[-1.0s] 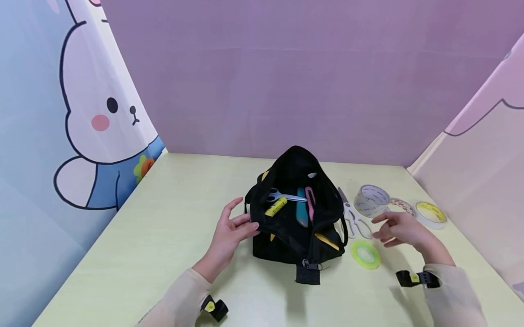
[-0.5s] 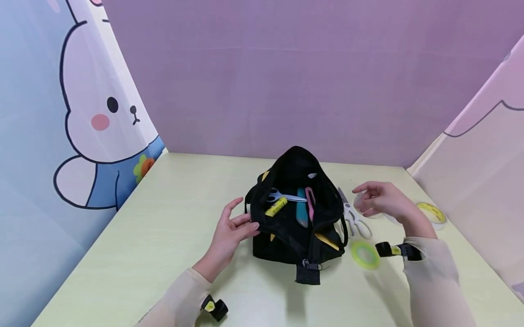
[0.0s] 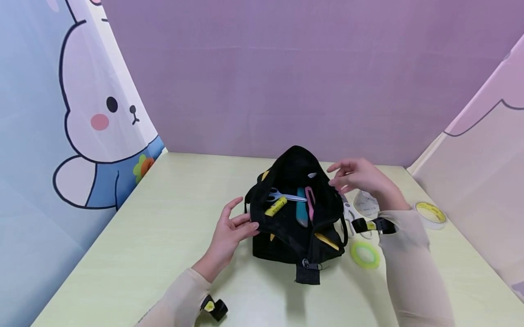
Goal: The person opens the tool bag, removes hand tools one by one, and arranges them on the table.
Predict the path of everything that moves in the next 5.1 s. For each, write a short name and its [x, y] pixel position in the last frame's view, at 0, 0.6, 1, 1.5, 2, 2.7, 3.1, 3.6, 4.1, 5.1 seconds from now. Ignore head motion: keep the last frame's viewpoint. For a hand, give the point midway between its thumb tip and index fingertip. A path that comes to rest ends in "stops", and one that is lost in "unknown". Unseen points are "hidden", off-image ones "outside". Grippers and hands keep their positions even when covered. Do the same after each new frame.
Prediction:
light blue scissors: [285, 196] [285, 196] [285, 196] [283, 198] [284, 195] [283, 195] [292, 187] [298, 170] [309, 169] [356, 192]
right hand: [328, 177] [287, 177] [280, 189] [287, 197] [290, 199] [289, 190] [294, 181] [298, 152] [310, 150] [354, 173]

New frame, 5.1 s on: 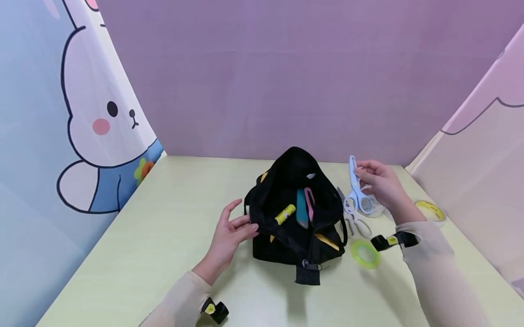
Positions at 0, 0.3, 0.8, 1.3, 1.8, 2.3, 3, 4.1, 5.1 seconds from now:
light blue scissors: [356, 188] [369, 213] [385, 239] [386, 247] [387, 253] stops
right hand: [353, 169] [365, 192] [378, 220] unknown

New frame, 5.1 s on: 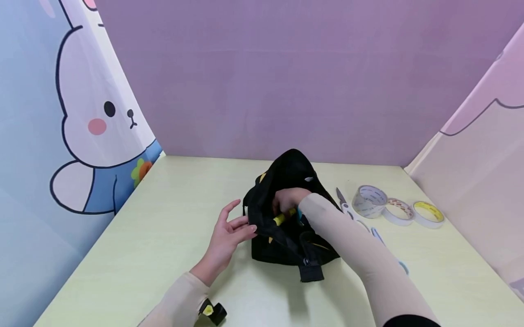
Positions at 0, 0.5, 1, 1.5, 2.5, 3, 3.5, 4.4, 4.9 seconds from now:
yellow glue stick: [284, 216] [287, 212] [288, 199] [289, 188] [324, 178] [356, 193] [387, 212] [399, 229] [399, 231]
right hand: [281, 217] [286, 213] [287, 201] [287, 191] [322, 181] [354, 194] [384, 213] [395, 231] [393, 233]

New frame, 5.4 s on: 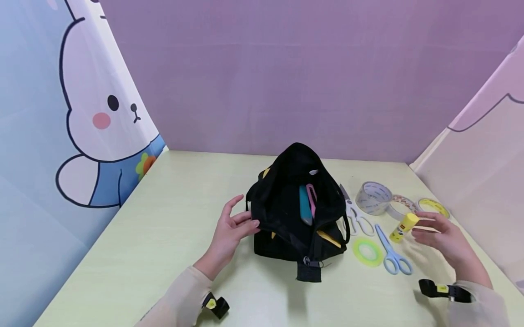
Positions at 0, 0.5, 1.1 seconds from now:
right hand: [417, 225] [417, 196] unknown

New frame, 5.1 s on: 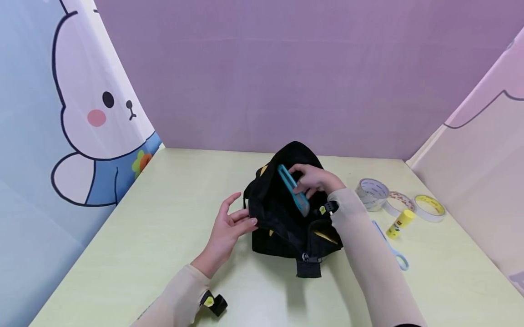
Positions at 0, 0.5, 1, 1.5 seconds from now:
teal utility knife: [293, 190] [298, 182] [304, 172] hidden
right hand: [289, 183] [294, 175] [301, 163] unknown

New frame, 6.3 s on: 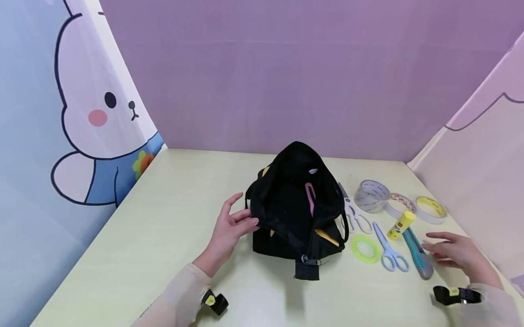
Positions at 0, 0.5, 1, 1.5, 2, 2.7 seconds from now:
right hand: [424, 241] [424, 215] [389, 187] [340, 158] [296, 153] unknown

